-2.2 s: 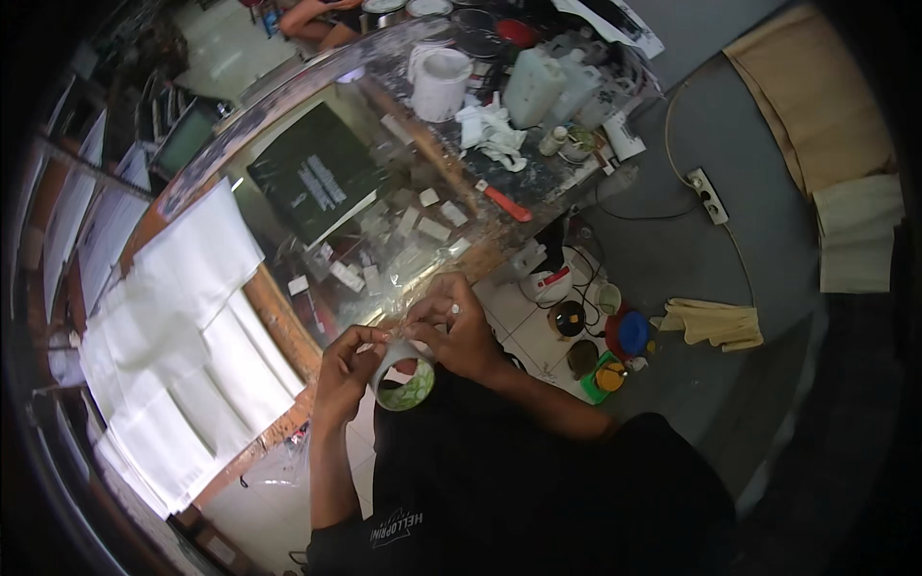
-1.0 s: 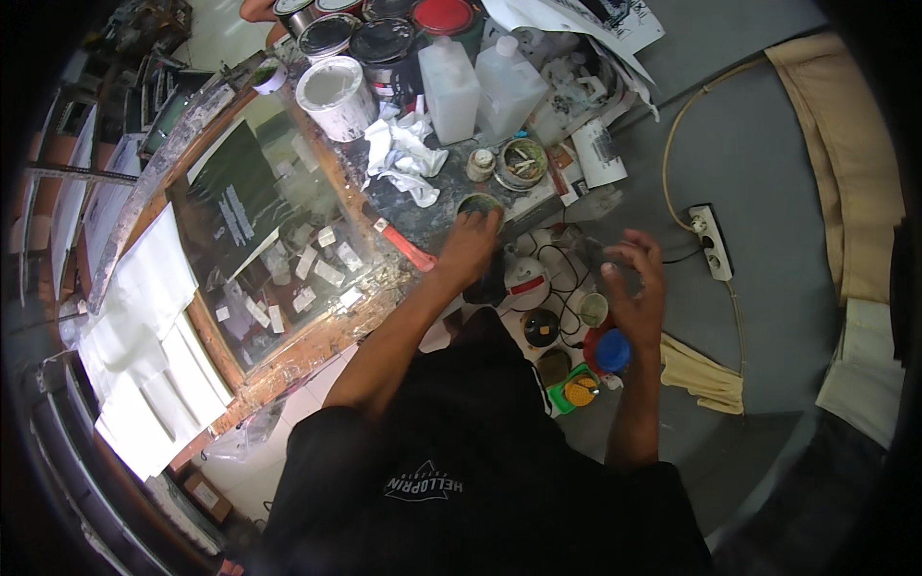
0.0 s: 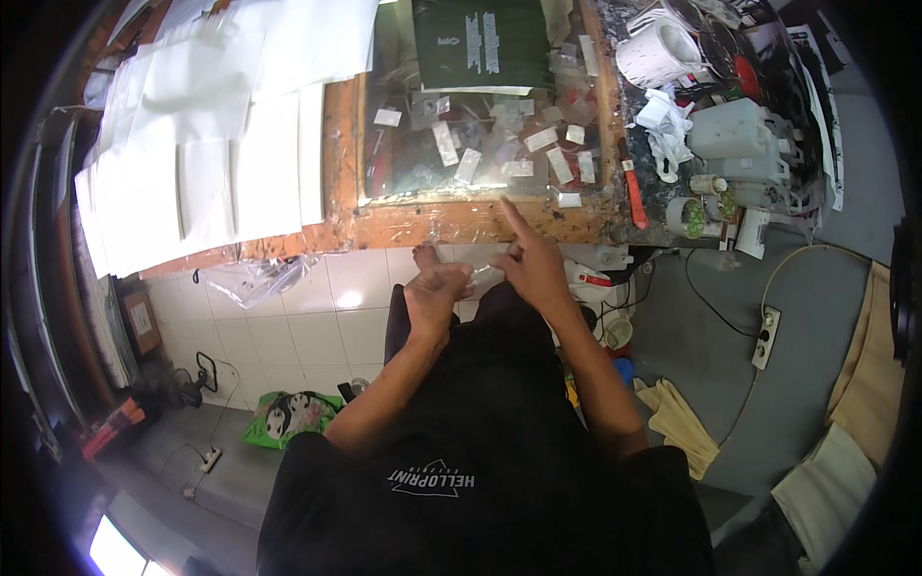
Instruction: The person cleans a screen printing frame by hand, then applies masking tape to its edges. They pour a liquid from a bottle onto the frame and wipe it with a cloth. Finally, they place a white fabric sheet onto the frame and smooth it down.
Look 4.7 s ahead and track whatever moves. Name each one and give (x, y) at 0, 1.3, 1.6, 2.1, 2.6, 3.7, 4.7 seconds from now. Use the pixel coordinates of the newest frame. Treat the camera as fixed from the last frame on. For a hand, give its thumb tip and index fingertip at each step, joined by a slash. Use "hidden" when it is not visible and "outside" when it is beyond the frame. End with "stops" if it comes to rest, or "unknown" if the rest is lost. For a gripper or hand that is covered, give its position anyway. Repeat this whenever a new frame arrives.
red-handled knife: (634, 190) (500, 257) (485, 257) (481, 256) (622, 199) (632, 204) (632, 204)
piece of clear tape: (484, 272) (456, 251) (457, 251) (458, 252) hidden (431, 189) (433, 104)
left hand: (467, 269)/(463, 272) (443, 246)/(446, 254) (446, 250)/(448, 253) (451, 249)/(452, 251) (444, 279)/(430, 265) (414, 190)/(395, 170) (449, 137)/(418, 98)
right hand: (495, 261)/(507, 208) (514, 269)/(509, 249) (508, 272)/(497, 248) (501, 271)/(491, 247) (628, 217)/(625, 191) (437, 180)/(442, 177) (440, 101)/(446, 101)

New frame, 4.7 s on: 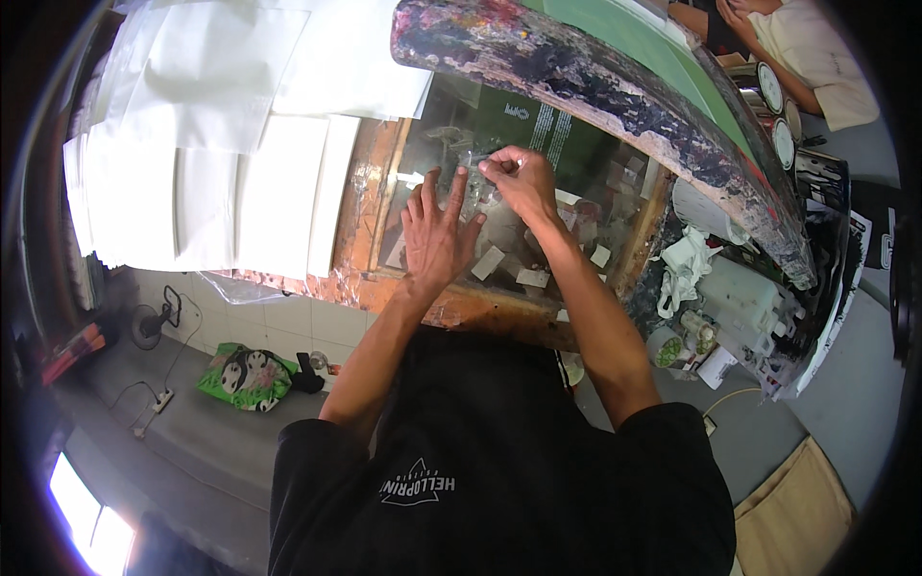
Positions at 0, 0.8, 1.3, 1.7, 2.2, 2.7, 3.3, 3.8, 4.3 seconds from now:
left hand: (480, 218)/(463, 168) (489, 223)/(467, 166) (488, 224)/(464, 168) (487, 224)/(463, 167) (456, 159)/(420, 140) (460, 144)/(419, 131) (467, 166)/(424, 136) (458, 192)/(438, 132) (452, 255)/(460, 225)
right hand: (482, 165)/(489, 164) (480, 171)/(489, 170) (474, 173)/(486, 176) (482, 169)/(515, 162) (473, 161)/(523, 145) (485, 152)/(521, 151) (486, 168)/(524, 155) (505, 168)/(524, 150) (512, 316)/(511, 313)

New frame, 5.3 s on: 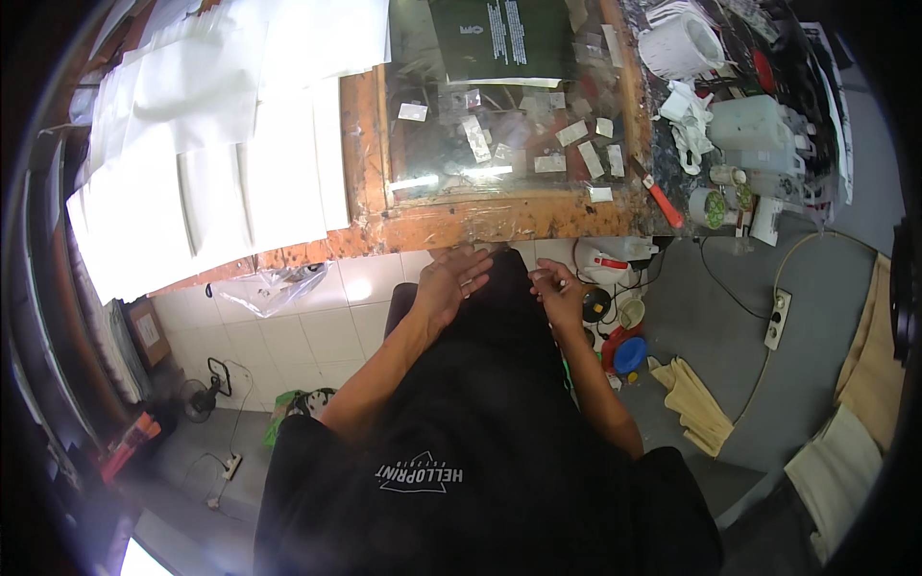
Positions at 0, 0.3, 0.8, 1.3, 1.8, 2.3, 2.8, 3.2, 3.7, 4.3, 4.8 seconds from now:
left hand: (468, 251)/(472, 248) (477, 242)/(479, 246) (487, 239)/(488, 248) (484, 251)/(486, 252) (522, 238)/(516, 240) (587, 133)/(558, 95) (582, 113)/(569, 76) (556, 67)/(536, 41) (588, 67)/(530, 27) (632, 120)/(617, 78) (563, 144)/(535, 99)
right hand: (534, 274)/(534, 261) (524, 246)/(522, 229) (564, 243)/(561, 229) (567, 229)/(562, 214) (549, 216)/(535, 205) (625, 161)/(628, 159) (664, 172)/(667, 169) (669, 146)/(673, 143) (652, 168)/(659, 161) (661, 188)/(669, 180) (662, 188)/(670, 179)

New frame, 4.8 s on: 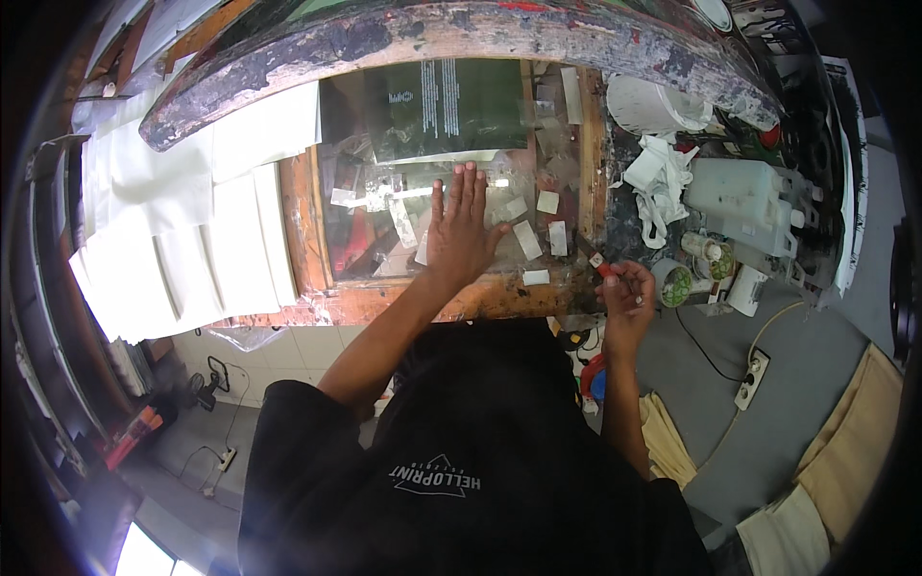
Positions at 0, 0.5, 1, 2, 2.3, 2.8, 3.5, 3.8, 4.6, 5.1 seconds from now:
left hand: (507, 218)/(479, 168) (499, 215)/(459, 170) (452, 158)/(447, 154) (447, 157)/(442, 150) (444, 149)/(440, 145) (453, 152)/(428, 131) (446, 152)/(426, 136) (422, 228)/(428, 216) (446, 153)/(405, 118) (457, 152)/(398, 108)
right hand: (609, 275)/(624, 261) (609, 279)/(622, 266) (609, 262)/(620, 248) (616, 267)/(628, 255) (614, 272)/(626, 260) (612, 274)/(626, 261) (619, 284)/(632, 271) (612, 289)/(628, 272) (589, 250)/(620, 222) (594, 259)/(626, 233)

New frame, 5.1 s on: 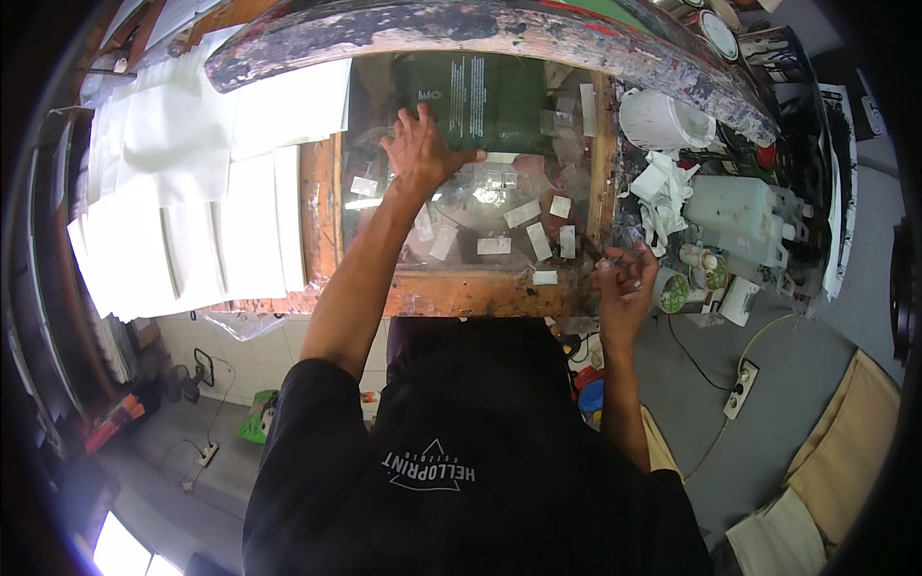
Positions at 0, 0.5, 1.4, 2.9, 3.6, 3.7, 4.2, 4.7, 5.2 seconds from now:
red-handled knife: (612, 281) (612, 281) (612, 281) (612, 281) (612, 281) (612, 281) (612, 281) (619, 285) (578, 346)
left hand: (477, 158)/(424, 110) (408, 159)/(370, 126) (413, 257)/(416, 225) (403, 194)/(362, 170) (426, 208)/(403, 167) (439, 222)/(420, 177) (428, 252)/(418, 208) (412, 263)/(421, 234) (491, 260)/(493, 236)
right hand: (602, 266)/(631, 244) (548, 310)/(572, 291) (439, 239)/(445, 240) (435, 193)/(459, 210) (440, 216)/(461, 214) (451, 226)/(465, 225) (460, 305)/(468, 300) (595, 299)/(604, 290) (574, 362)/(577, 356)

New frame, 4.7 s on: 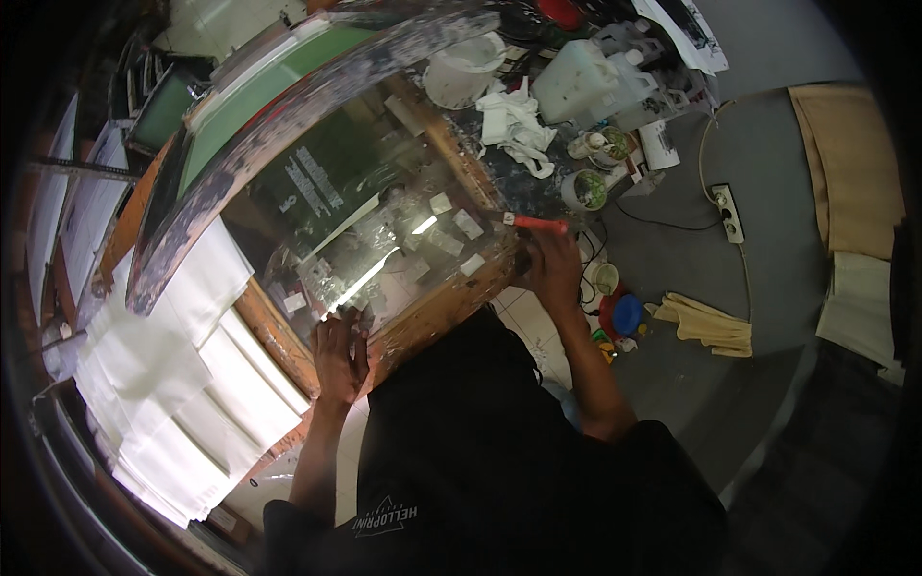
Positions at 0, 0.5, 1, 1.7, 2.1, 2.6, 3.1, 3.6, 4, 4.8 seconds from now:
red-handled knife: (533, 223) (549, 295) (521, 298) hidden hidden hidden hidden hidden hidden hidden
small white rag: (532, 158) (532, 158) (532, 158) (532, 158) (535, 183) (473, 217) (601, 167) (617, 212) (618, 219) (491, 187)
translucent plastic jug: (575, 81) (575, 81) (575, 81) (575, 81) (575, 81) (575, 81) (575, 81) (581, 82) (560, 70) (415, 244)
left hand: (366, 333)/(355, 307) (418, 286)/(407, 267) (435, 272)/(428, 249) (492, 223)/(493, 209) (514, 192)/(520, 175) (465, 206)/(462, 195) (612, 106)/(550, 70) (601, 101)/(545, 61) (578, 95)/(543, 64) (435, 277)/(383, 198)
right hand: (526, 249)/(526, 236) (558, 308)/(558, 302) (519, 284)/(515, 279) (530, 280)/(525, 272) (572, 272)/(577, 261) (479, 215)/(471, 187) (616, 172)/(614, 155) (619, 210)/(616, 205) (633, 215)/(626, 202) (473, 192)/(453, 171)

